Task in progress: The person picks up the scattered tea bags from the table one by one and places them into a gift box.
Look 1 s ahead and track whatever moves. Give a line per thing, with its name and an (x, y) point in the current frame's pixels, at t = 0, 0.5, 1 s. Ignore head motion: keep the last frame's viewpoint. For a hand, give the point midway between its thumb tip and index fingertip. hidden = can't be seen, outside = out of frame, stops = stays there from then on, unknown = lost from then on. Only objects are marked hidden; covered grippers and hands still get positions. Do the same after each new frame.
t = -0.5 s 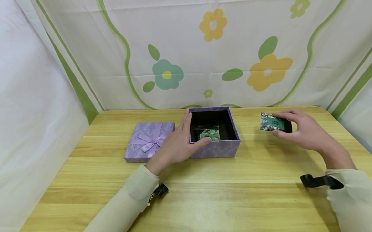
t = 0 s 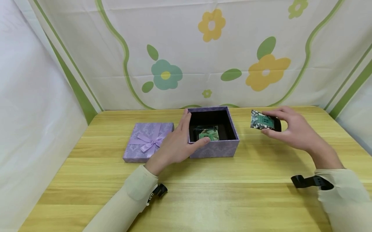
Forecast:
green and black floral tea bag: (265, 121) (249, 117) (233, 115)
right hand: (264, 122) (247, 118) (230, 116)

